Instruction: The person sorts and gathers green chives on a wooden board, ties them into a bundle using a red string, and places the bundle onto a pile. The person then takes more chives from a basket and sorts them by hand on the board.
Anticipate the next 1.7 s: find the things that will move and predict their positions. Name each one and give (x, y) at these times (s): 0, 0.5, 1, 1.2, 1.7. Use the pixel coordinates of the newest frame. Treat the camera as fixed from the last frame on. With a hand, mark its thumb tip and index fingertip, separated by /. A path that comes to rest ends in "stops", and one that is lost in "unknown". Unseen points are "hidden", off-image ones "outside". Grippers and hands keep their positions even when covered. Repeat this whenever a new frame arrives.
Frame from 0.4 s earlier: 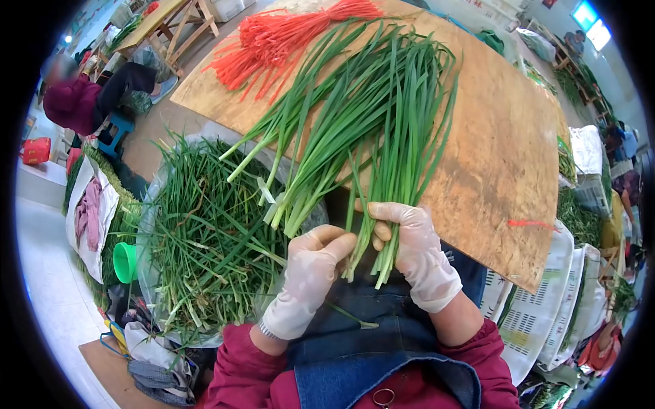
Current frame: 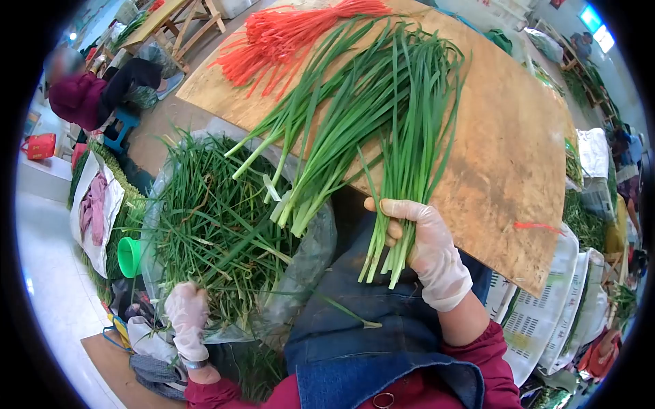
bunch of green chives: (413, 158) (435, 155) (440, 158) (418, 159) (424, 166)
single green chive stalk: hidden (331, 130) (348, 131) (399, 151) (387, 182)
left hand: (208, 289)/(201, 287) (290, 187)/(284, 176) (289, 209)/(288, 196) (326, 233)/(324, 213) (372, 245)/(377, 246)
right hand: (387, 205)/(373, 203) (429, 187)/(408, 190) (414, 198)/(408, 195) (383, 208)/(381, 211) (397, 220)/(393, 219)

